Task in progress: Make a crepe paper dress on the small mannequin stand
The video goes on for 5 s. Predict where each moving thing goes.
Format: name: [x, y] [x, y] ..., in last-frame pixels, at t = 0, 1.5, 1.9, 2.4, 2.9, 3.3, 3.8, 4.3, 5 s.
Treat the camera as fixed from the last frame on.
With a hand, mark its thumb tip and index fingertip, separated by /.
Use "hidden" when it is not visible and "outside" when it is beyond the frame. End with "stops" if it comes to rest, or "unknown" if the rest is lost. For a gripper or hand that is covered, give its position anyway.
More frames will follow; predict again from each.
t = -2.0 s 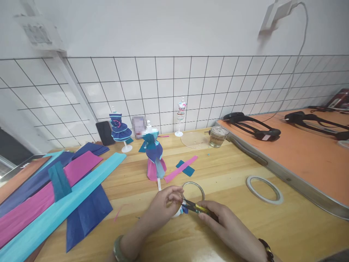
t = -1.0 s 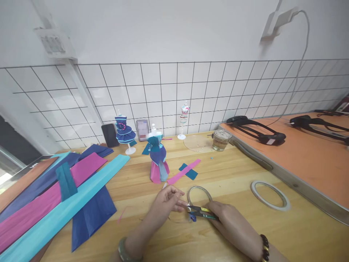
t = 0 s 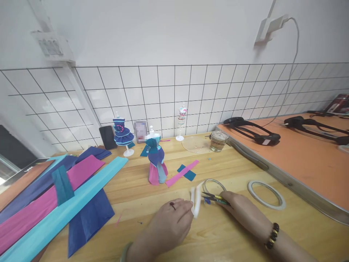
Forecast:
yellow and green snips: [217, 199] [230, 195] stops
long strip of white tape: [196, 204] [184, 207] [192, 211] [188, 208] stops
thin tape roll: [214, 189] [215, 182] stops
left hand: [188, 222]/[200, 221] [152, 178]/[156, 177] [152, 151]/[137, 135] [152, 148]/[144, 134] [154, 149]/[149, 135] [155, 149]/[150, 135] [154, 149]/[156, 141] stops
right hand: [218, 201]/[223, 208] [180, 191]/[180, 198] [173, 177]/[173, 182] [159, 161]/[158, 161] [156, 152]/[153, 154] [157, 150]/[156, 153] [158, 150]/[156, 152] [158, 148]/[157, 150] [158, 148]/[157, 149]

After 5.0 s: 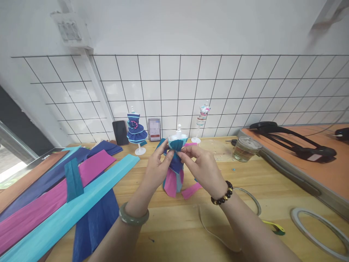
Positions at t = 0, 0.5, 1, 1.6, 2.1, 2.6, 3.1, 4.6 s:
left hand: [174, 151]/[176, 141] [175, 152]/[176, 141] [174, 151]/[173, 138] [173, 152]/[168, 135] [174, 154]/[172, 138] [173, 153]/[171, 138] [172, 151]/[167, 137] [175, 153]/[175, 142]

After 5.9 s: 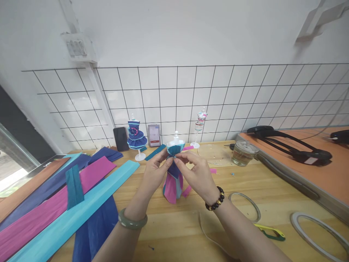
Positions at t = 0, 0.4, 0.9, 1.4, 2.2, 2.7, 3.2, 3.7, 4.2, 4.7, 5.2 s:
narrow pink paper strip: [188, 148] [188, 148] [188, 148] [188, 148] [188, 152] [188, 154] [183, 157] [181, 158] [179, 159] [176, 160] [168, 159]
left hand: [173, 159]/[173, 147] [175, 159]/[173, 147] [175, 160]/[173, 147] [174, 158]/[172, 147] [175, 158]/[172, 146] [173, 158]/[169, 144] [174, 159]/[173, 147] [174, 157]/[164, 142] stops
right hand: [178, 160]/[174, 158] [180, 159]/[175, 158] [180, 159]/[178, 159] [179, 158]/[182, 158] [184, 153]/[184, 153] [183, 154]/[182, 157] [177, 157]/[177, 159] [177, 158]/[176, 159] [177, 160]/[173, 159] [179, 161]/[173, 161] [173, 166]/[170, 161]

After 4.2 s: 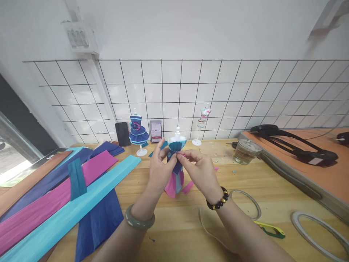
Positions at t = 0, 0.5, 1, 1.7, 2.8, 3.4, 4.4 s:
narrow pink paper strip: [182, 154] [179, 156] [171, 155] [173, 152] [171, 153] [175, 152] [180, 154]
left hand: [177, 154]/[165, 138] [179, 156]/[167, 137] [175, 159]/[165, 137] [175, 152]/[167, 138] [175, 153]/[166, 139] [177, 153]/[165, 139] [180, 155]/[172, 146]
right hand: [179, 155]/[176, 155] [181, 157]/[176, 156] [176, 162]/[172, 157] [183, 158]/[174, 153] [180, 158]/[174, 154] [185, 153]/[180, 150] [183, 153]/[181, 149]

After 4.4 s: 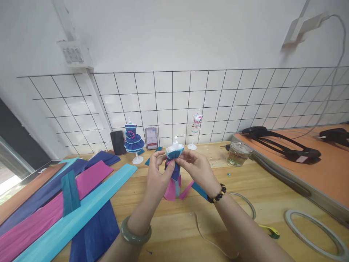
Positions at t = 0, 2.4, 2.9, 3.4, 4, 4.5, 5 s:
left hand: [174, 162]/[166, 153] [171, 165]/[161, 148] [172, 165]/[162, 149] [184, 171]/[170, 150] [172, 162]/[160, 146] [173, 162]/[159, 144] [168, 158]/[164, 144]

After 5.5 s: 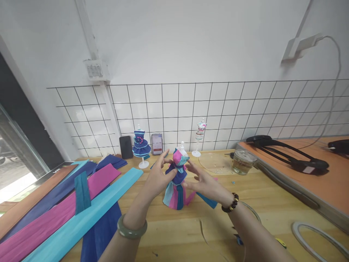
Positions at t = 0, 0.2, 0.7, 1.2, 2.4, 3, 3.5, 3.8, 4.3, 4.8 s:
mannequin in pink, teal and blue dress: [178, 177] [178, 179] [180, 183] [179, 184] [178, 184] [178, 184] [177, 183] stops
left hand: [176, 169]/[170, 150] [178, 170]/[171, 150] [180, 172]/[177, 155] [180, 172]/[181, 169] [178, 169]/[179, 170] [181, 171]/[180, 165] stops
right hand: [183, 185]/[184, 161] [183, 173]/[181, 160] [184, 169]/[179, 162] [185, 170]/[178, 161] [184, 171]/[176, 163] [184, 169]/[176, 161] [187, 169]/[179, 161] [187, 171]/[180, 161] [188, 174]/[178, 160] [189, 175]/[180, 160]

